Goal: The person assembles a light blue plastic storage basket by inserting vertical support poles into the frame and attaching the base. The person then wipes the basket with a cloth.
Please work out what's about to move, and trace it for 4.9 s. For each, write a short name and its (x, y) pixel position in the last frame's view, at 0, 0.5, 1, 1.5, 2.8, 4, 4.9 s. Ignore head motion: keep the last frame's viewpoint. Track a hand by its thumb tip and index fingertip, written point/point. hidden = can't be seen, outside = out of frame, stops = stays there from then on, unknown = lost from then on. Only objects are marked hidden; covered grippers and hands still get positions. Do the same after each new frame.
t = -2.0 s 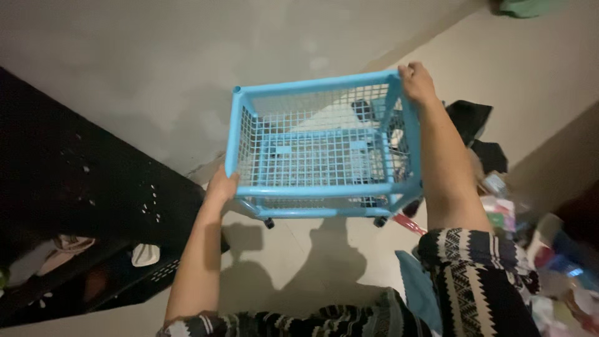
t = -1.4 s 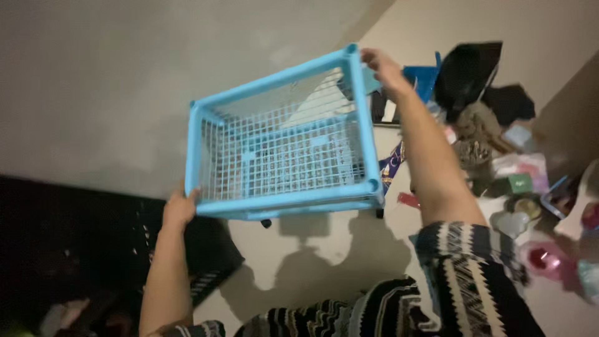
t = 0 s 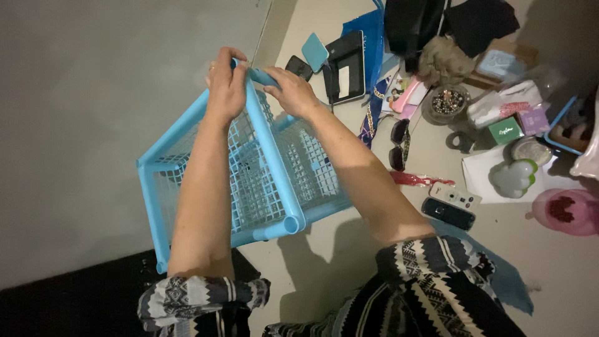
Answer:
light blue wheeled basket rack: (245, 168) (246, 167) (244, 176) (235, 182) (200, 207) (215, 191) (279, 149)
small black caster wheel: hidden hidden hidden (242, 255) (202, 298) hidden (270, 253)
left hand: (243, 65)/(242, 59) (243, 67)/(243, 60) (251, 74)/(252, 67) (223, 105)/(193, 84) (174, 263)/(176, 260) (225, 243)/(231, 225) (222, 190)/(204, 183)
right hand: (266, 89)/(265, 71) (269, 92)/(268, 73) (269, 96)/(265, 77) (269, 67)/(266, 44) (148, 179)/(156, 171) (190, 270)/(180, 258) (370, 77)/(385, 73)

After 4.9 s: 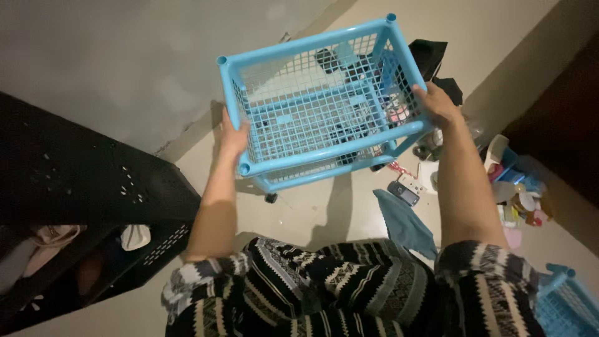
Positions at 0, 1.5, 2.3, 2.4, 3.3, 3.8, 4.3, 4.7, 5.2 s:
light blue wheeled basket rack: (320, 108) (301, 160) (303, 160) (301, 162) (295, 161) (296, 163) (302, 165) (287, 156) (260, 142)
small black caster wheel: (271, 198) (269, 219) (274, 213) (265, 216) (264, 219) (266, 220) (265, 222) (264, 224) (250, 218)
left hand: (247, 120)/(222, 106) (196, 158)/(185, 152) (258, 208)/(254, 206) (242, 207)/(247, 202) (264, 215)/(261, 213) (263, 218)/(259, 216) (261, 215)/(257, 212) stops
right hand: (415, 88)/(418, 91) (327, 168)/(325, 160) (275, 215)/(275, 214) (267, 217)/(268, 210) (262, 212)/(268, 208) (269, 221)/(270, 222) (263, 216)/(262, 218) (260, 221)/(259, 217) (347, 222)/(350, 212)

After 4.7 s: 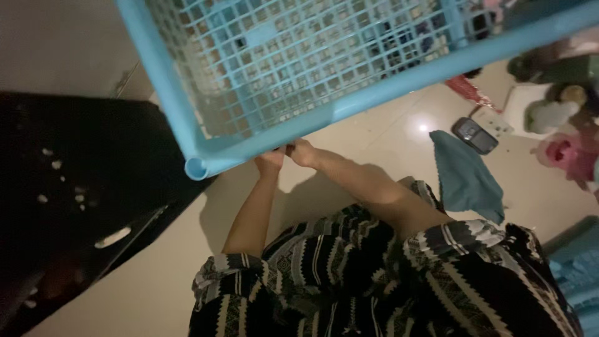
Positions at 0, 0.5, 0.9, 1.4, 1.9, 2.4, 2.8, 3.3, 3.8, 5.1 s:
light blue wheeled basket rack: (318, 61) (281, 39) (323, 33) (323, 29) (407, 32) stops
blue cleaning cloth: (466, 180) (466, 180) (466, 180) (466, 180) (469, 163) (488, 158) (530, 180) stops
small black caster wheel: (288, 149) (275, 142) (280, 143) (278, 145) (328, 148) stops
left hand: (280, 140)/(273, 136) (281, 141)/(274, 137) (285, 138)/(277, 132) (284, 139)/(275, 135) (316, 160)/(308, 161) outside outside (512, 223)/(556, 205) (464, 205)/(481, 186) (495, 218)/(506, 206)
right hand: (284, 147)/(282, 142) (394, 148)/(398, 134) (419, 80)/(438, 66) (424, 86)/(429, 77) (472, 105)/(470, 104) (522, 175)/(522, 170) outside (589, 264)/(592, 275) outside outside

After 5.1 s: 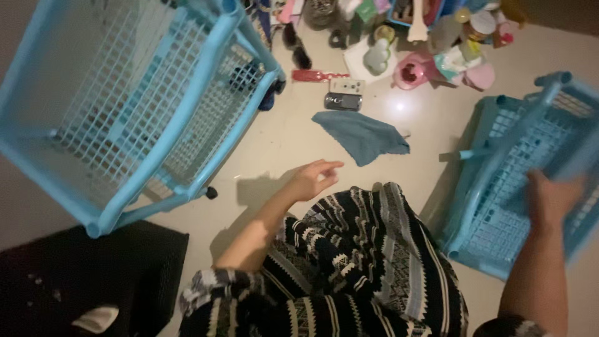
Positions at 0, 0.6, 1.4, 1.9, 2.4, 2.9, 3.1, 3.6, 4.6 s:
blue cleaning cloth: (363, 135) (363, 135) (329, 92) (308, 74) (260, 126) (273, 169) (297, 150) (259, 146) (331, 28)
light blue support pole: hidden hidden (322, 91) (299, 80) (187, 172) (124, 251) (98, 253) (118, 234) (308, 117)
left hand: (337, 179)/(343, 164) (318, 161)/(320, 161) (334, 139)/(328, 137) (309, 126)/(301, 109) (263, 113)/(257, 110) (139, 146)/(176, 166) (75, 150)/(129, 162) (57, 153)/(123, 166) (313, 163)/(308, 156)
right hand: (530, 173)/(557, 172) (318, 170)/(327, 153) (321, 98)/(335, 84) (304, 96)/(306, 90) (274, 163)/(272, 135) (288, 186)/(280, 172) (316, 138)/(306, 135) (272, 177)/(270, 145) (359, 21)/(340, 42)

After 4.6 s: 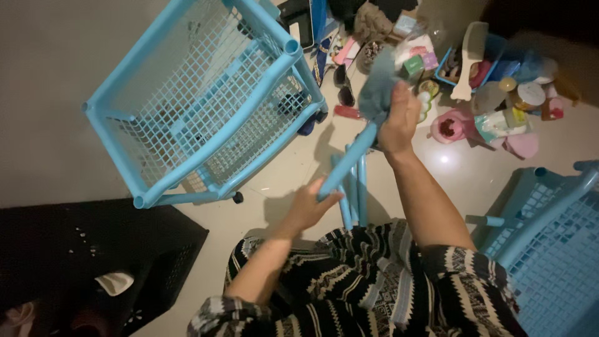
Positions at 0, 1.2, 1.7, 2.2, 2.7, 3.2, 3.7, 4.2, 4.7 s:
blue cleaning cloth: (379, 86) (351, 157) (374, 140) (197, 69) (185, 20) (189, 92) (248, 198) (260, 135) (353, 185)
light blue support pole: (353, 154) (175, 94) (149, 117) (127, 126) (101, 137) stops
light blue support pole: hidden (357, 199) (376, 177) (182, 100) (197, 68) (158, 85) (162, 181) (78, 216) (177, 140)
left hand: (339, 197)/(336, 190) (197, 117)/(177, 97) (205, 133)/(182, 110) (211, 122)/(194, 107) (219, 121)/(215, 109) (153, 145)/(127, 124) (53, 185)/(105, 190) (33, 232)/(71, 214) (206, 122)/(188, 108)
right hand: (404, 84)/(384, 98) (351, 178)/(360, 163) (366, 158)/(381, 137) (186, 87)/(194, 54) (164, 16)/outside (197, 132)/(195, 115) (228, 201)/(224, 182) (266, 160)/(271, 142) (326, 183)/(345, 178)

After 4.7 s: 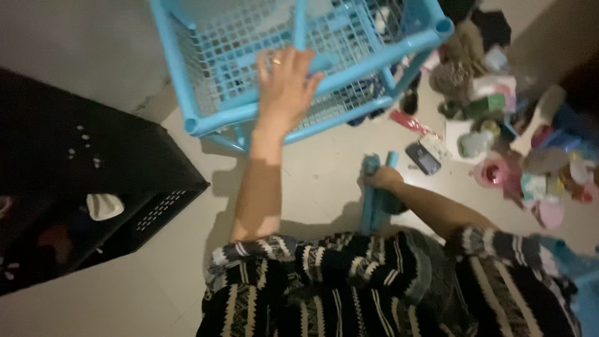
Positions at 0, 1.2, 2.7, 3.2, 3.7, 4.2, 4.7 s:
blue cleaning cloth: (384, 192) (281, 67) (318, 134) (349, 38) (361, 76) (320, 131) (379, 185)
light blue support pole: (281, 82) (237, 56) stops
light blue support pole: (369, 195) (243, 54) (272, 54) (318, 22) (353, 109) (264, 56) (285, 34)
left hand: (322, 75)/(310, 53) (231, 53)/(239, 32) (287, 40)/(284, 63) (322, 51)/(314, 33) (374, 116)/(365, 118) (268, 40)/(286, 50) (295, 30)/outside
right hand: (361, 181)/(378, 183) (283, 89)/(280, 55) (296, 118)/(299, 109) (358, 53)/(363, 13) outside/(373, 16) (331, 130)/(315, 115) (369, 187)/(387, 183)

